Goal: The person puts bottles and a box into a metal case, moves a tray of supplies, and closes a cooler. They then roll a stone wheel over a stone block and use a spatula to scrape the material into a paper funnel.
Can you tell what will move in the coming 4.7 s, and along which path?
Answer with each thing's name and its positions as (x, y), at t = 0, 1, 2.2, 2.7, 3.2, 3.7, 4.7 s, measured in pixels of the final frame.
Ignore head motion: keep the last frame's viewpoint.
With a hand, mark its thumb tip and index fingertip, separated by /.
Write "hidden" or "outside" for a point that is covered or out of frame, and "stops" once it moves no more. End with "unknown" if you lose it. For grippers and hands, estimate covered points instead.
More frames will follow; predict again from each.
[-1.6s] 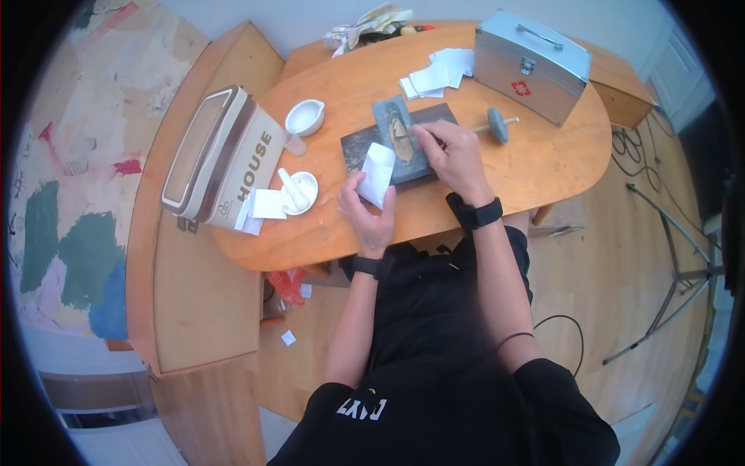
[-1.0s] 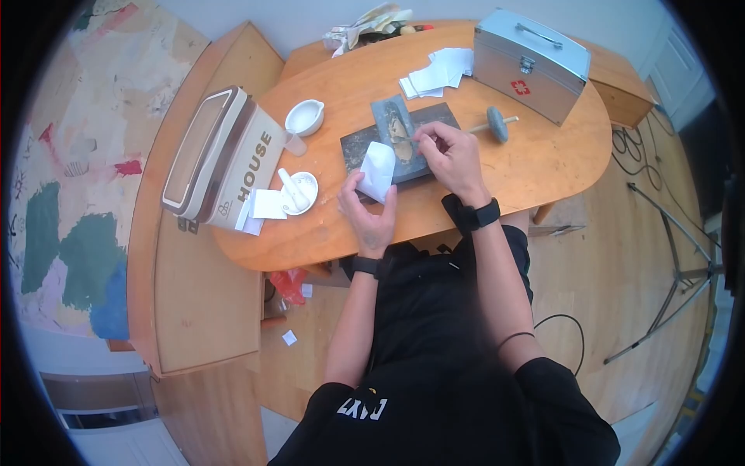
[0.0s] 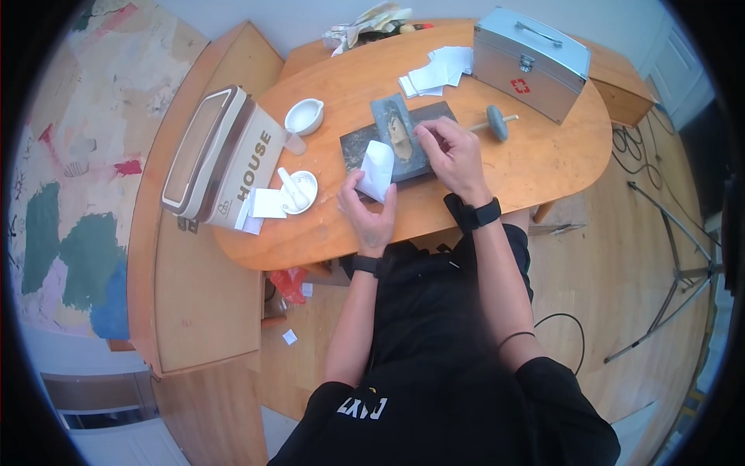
thin metal spatula: (419, 135) (416, 129) (405, 141) (416, 126) (418, 137) (421, 145) (416, 139)

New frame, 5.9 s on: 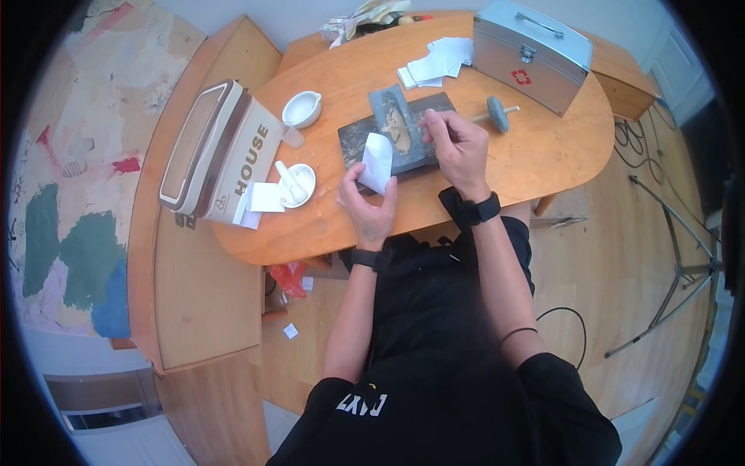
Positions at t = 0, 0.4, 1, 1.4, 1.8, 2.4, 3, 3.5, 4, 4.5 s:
thin metal spatula: (417, 126) (413, 132) (413, 134) (408, 135) (405, 137) (408, 136) (417, 131) (419, 130) (427, 126) (425, 127)

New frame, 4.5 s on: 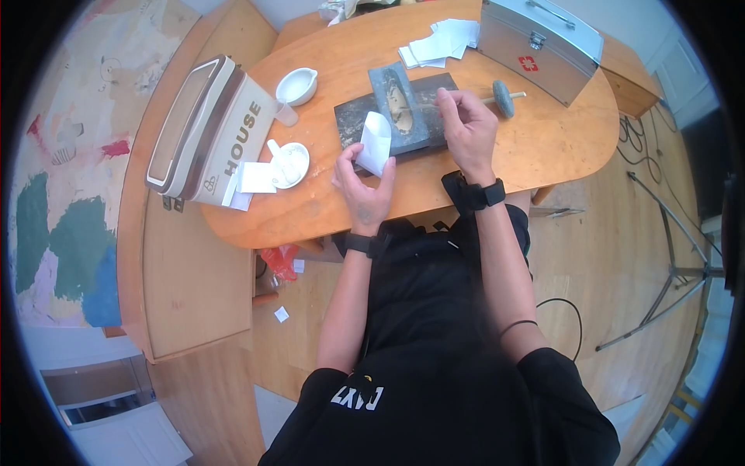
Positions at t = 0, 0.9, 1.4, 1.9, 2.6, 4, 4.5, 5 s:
thin metal spatula: (430, 106) (421, 108) (416, 107) stops
right hand: (441, 94)/(437, 102) (432, 98)/(430, 102) (428, 100)/(427, 105) (428, 101)/(428, 107) (429, 101)/(429, 106) (426, 104)/(422, 112) stops

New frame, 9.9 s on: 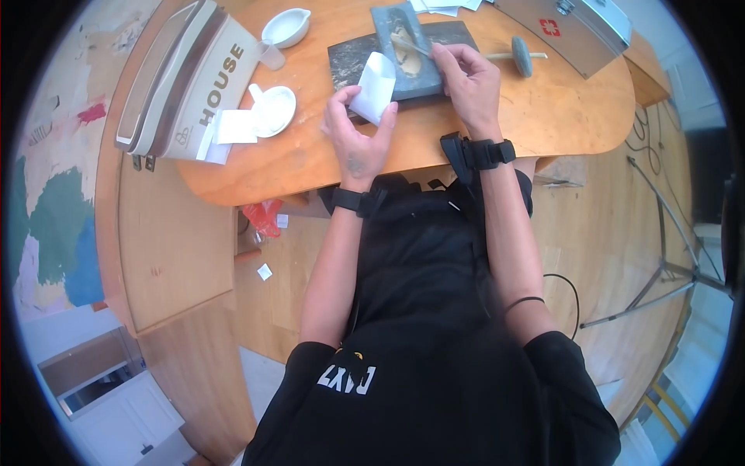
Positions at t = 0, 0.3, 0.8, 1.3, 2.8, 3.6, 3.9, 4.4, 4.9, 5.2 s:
right hand: (436, 50)/(431, 56) (435, 50)/(431, 55) (426, 58)/(428, 53) (433, 54)/(432, 48) (437, 49)/(429, 45) (455, 45)/(441, 42) (455, 46)/(442, 42) (451, 49)/(438, 44) (440, 54)/(432, 49) (430, 60)/(424, 56)

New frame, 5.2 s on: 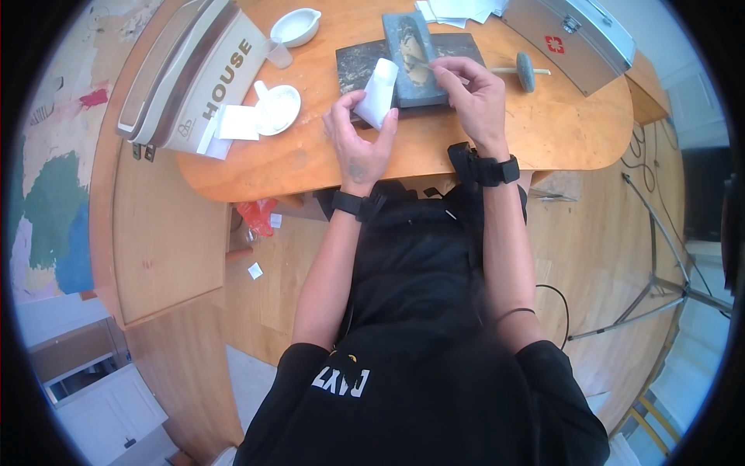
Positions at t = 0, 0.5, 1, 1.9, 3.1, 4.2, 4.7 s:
white paper funnel: (377, 95) (378, 97) (378, 99) (378, 98) (312, 69) (354, 65) (370, 66)

